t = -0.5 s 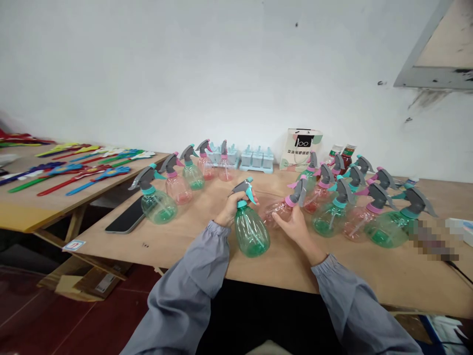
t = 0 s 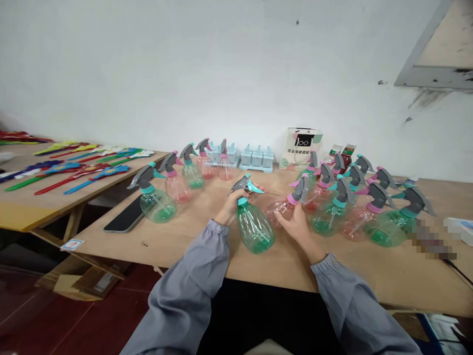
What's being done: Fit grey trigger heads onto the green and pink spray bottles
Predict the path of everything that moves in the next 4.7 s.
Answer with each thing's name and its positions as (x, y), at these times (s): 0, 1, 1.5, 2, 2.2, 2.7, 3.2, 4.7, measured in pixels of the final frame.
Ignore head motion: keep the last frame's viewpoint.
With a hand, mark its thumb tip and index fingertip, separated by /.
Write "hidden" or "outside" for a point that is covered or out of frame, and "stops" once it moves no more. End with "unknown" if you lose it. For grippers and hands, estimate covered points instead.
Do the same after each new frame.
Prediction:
green spray bottle with teal collar: (253, 221) (214, 198) (214, 199) (218, 176) stops
pink spray bottle: (282, 208) (283, 209) (281, 211) (280, 212) (281, 211) (275, 213) (261, 216) (256, 225)
green spray bottle with teal collar: (330, 214) (330, 214) (330, 214) (330, 214) (330, 214) (330, 214) (329, 214) (292, 209)
left hand: (247, 195)/(252, 189) (220, 178)/(216, 181) (221, 191)/(208, 177) (227, 176)/(216, 171) (227, 175)/(216, 169) (284, 210)/(272, 181) (261, 187)/(262, 184) (251, 197)/(254, 195)
right hand: (275, 210)/(285, 201) (276, 210)/(287, 201) (273, 213)/(283, 206) (273, 214)/(280, 203) (272, 215)/(278, 205) (264, 223)/(268, 202) (332, 200)/(362, 193) (288, 203)/(293, 197)

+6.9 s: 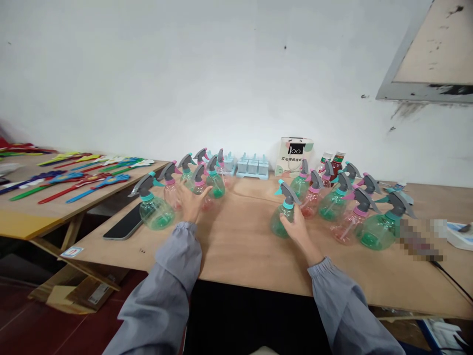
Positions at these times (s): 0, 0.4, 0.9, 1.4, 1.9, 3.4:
green spray bottle with teal collar: (284, 217) (268, 219) (255, 223) (247, 221) (248, 216) (223, 219)
pink spray bottle: (310, 198) (310, 198) (310, 199) (282, 206) stops
right hand: (280, 213)/(284, 205) (261, 224)/(266, 207) (308, 195)/(329, 187) (278, 206)/(288, 195) stops

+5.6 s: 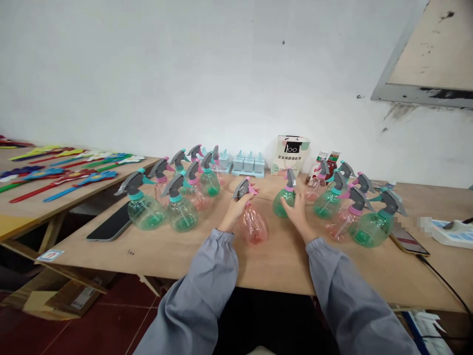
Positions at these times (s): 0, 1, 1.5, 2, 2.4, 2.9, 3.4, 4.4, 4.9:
pink spray bottle: (252, 220) (254, 216) (253, 219) (244, 212) (239, 205) (234, 185) (233, 171) (237, 169) (237, 169)
green spray bottle with pink collar: (285, 198) (282, 208) (281, 208) (281, 208) (280, 208) (281, 209) (280, 210) (259, 217) (251, 218)
pink spray bottle: (344, 221) (344, 221) (344, 221) (344, 221) (344, 221) (344, 221) (344, 221) (344, 221) (333, 216)
left hand: (254, 190)/(253, 182) (243, 194)/(244, 194) (244, 193)/(245, 195) (244, 192)/(246, 188) (248, 190)/(236, 174) (237, 195)/(226, 184) (237, 177)/(229, 171) (271, 200)/(263, 181) (261, 200)/(260, 182)
right hand: (282, 197)/(290, 188) (279, 209)/(285, 200) (278, 209)/(285, 200) (278, 209)/(285, 199) (278, 209)/(284, 200) (278, 209)/(284, 200) (276, 211)/(281, 201) (295, 212)/(299, 200) (326, 208)/(340, 204)

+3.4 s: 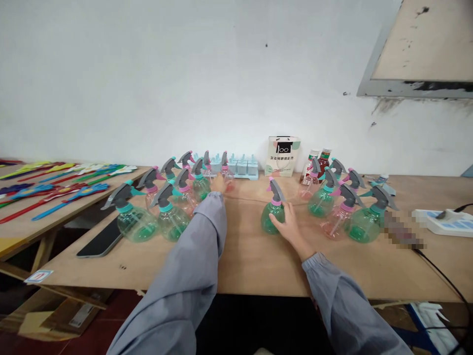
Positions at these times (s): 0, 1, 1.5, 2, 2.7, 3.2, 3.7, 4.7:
green spray bottle with pink collar: (273, 213) (250, 222) (242, 225) (241, 226) (240, 228) (241, 226) (238, 223) (222, 193)
pink spray bottle: (338, 218) (338, 218) (327, 215) (280, 208) stops
left hand: (231, 182)/(222, 176) (263, 204)/(255, 184) (253, 205)/(252, 186) unknown
right hand: (270, 214)/(275, 203) (287, 214)/(291, 202) (320, 208)/(333, 203) (274, 202)/(282, 197) stops

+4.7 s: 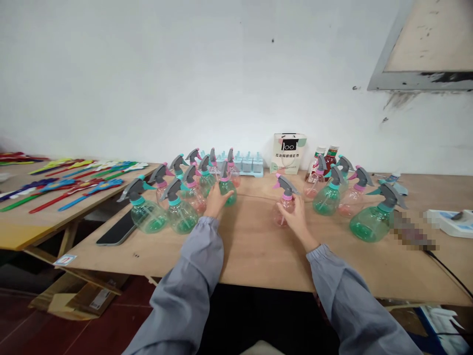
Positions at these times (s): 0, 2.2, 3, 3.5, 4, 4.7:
green spray bottle with pink collar: (227, 188) (219, 178) stops
pink spray bottle: (285, 206) (239, 211) hidden hidden (224, 207) (217, 196)
green spray bottle with teal collar: (327, 195) (275, 207) stops
left hand: (232, 191)/(221, 181) (234, 195)/(235, 193) unknown
right hand: (277, 202)/(286, 196) (269, 211)/(277, 193) stops

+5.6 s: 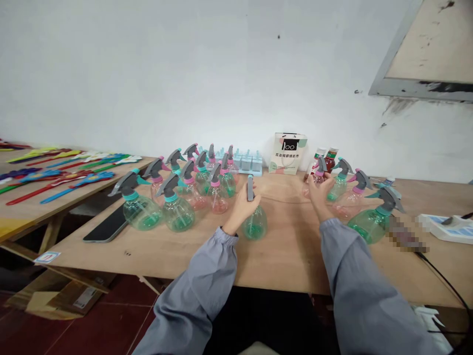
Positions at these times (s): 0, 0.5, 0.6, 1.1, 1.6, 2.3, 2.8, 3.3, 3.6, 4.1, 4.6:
green spray bottle with teal collar: (253, 216) (242, 220) (240, 220) (243, 223) (245, 224) (245, 225) (204, 215) (205, 211) stops
pink spray bottle: (316, 181) (297, 195) (294, 198) (284, 209) (280, 210) (280, 210) (280, 211) (281, 210) (279, 211) (263, 215) (253, 219)
green spray bottle with teal collar: (372, 222) (372, 222) (372, 222) (372, 222) (372, 222) (372, 222) (372, 222) (372, 222) (372, 222) (372, 222) (359, 222)
left hand: (258, 196)/(258, 185) (243, 195)/(249, 187) (239, 195)/(244, 188) (240, 198)/(243, 193) (243, 199)/(247, 195) (245, 198)/(248, 197) (210, 190)/(208, 185) (217, 191)/(174, 171) (220, 214)/(184, 198) (274, 198)/(268, 185) (261, 195)/(260, 191)

